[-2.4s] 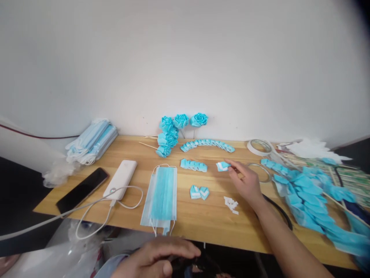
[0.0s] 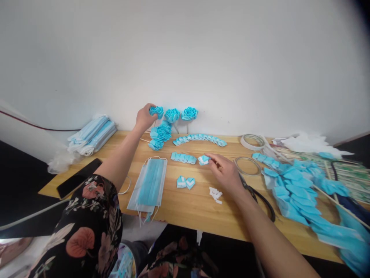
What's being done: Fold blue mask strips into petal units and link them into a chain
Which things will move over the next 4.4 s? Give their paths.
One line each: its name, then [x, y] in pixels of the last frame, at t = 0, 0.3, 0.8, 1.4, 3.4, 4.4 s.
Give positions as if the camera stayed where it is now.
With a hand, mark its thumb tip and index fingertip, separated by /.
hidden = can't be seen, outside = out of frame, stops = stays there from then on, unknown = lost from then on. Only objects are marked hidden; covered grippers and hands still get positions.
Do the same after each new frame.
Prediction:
folded blue and white mask petal: [203, 161] [204, 161] [203, 160] [203, 160] [202, 162] [201, 154]
blue mask rose on a stick: [156, 112] [158, 120] stops
left hand: [155, 116]/[155, 108] [156, 123]/[159, 115] [160, 125]/[158, 108] [148, 113]/[141, 101] [160, 143]/[148, 126] [202, 157]/[198, 161]
right hand: [211, 161]/[204, 155] [210, 161]/[204, 156] [211, 160]/[204, 155] [210, 161]/[204, 155] [209, 162]/[202, 157] [207, 153]/[202, 145]

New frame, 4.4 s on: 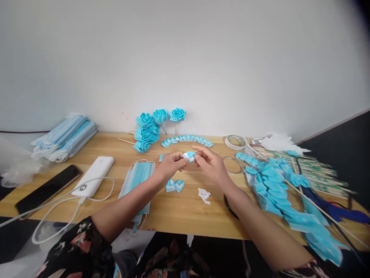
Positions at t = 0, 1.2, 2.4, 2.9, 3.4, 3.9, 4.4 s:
right hand: [196, 155]/[191, 147] [195, 158]/[193, 150] [192, 163]/[189, 162] [194, 160]/[192, 152] [193, 162]/[190, 160] [191, 163]/[187, 164] [192, 164]/[186, 164]

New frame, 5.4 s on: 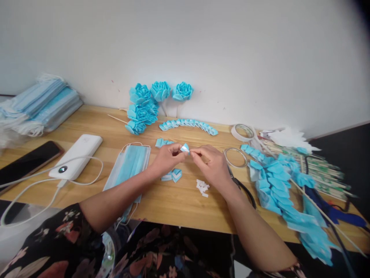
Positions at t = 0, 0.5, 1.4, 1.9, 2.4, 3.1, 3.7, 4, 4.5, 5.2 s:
right hand: [193, 153]/[189, 155] [198, 150]/[193, 147] [194, 155]/[189, 143] [199, 150]/[196, 152] [192, 153]/[189, 154] [194, 153]/[191, 157] [194, 154]/[190, 156] [194, 154]/[190, 156] [208, 163]/[205, 167] [202, 163]/[195, 160]

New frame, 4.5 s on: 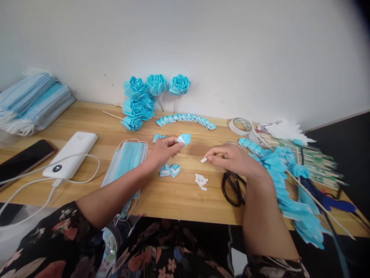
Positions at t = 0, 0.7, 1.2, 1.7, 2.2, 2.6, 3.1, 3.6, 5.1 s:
folded blue and white mask petal: [184, 139] [187, 141] [193, 148] [190, 144] [187, 146] [187, 146] [187, 146] [187, 146] [190, 146]
left hand: [184, 144]/[179, 150] [187, 146]/[181, 152] [190, 151]/[188, 154] [185, 145]/[183, 149] [184, 148]/[184, 153] [184, 149]/[185, 154] [184, 149]/[185, 155] [185, 149]/[186, 153] [187, 147]/[184, 150]
right hand: [206, 157]/[203, 161] [200, 156]/[193, 154] [196, 146]/[192, 134] [197, 145]/[195, 148] [191, 148]/[188, 150] [191, 148]/[188, 151] [191, 149]/[189, 151] [192, 148]/[189, 151] [188, 151]/[190, 154]

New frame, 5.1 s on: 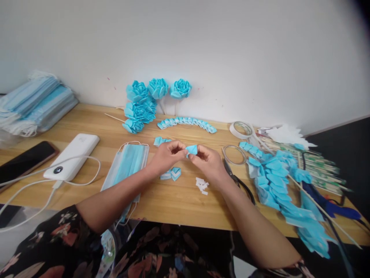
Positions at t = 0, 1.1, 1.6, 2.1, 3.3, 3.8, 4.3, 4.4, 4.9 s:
right hand: [190, 155]/[192, 158] [194, 150]/[194, 156] [193, 152]/[189, 152] [191, 152]/[188, 153] [192, 152]/[188, 154] [193, 152]/[187, 153] [193, 152]/[188, 154] [194, 152]/[188, 154] [198, 149]/[192, 148]

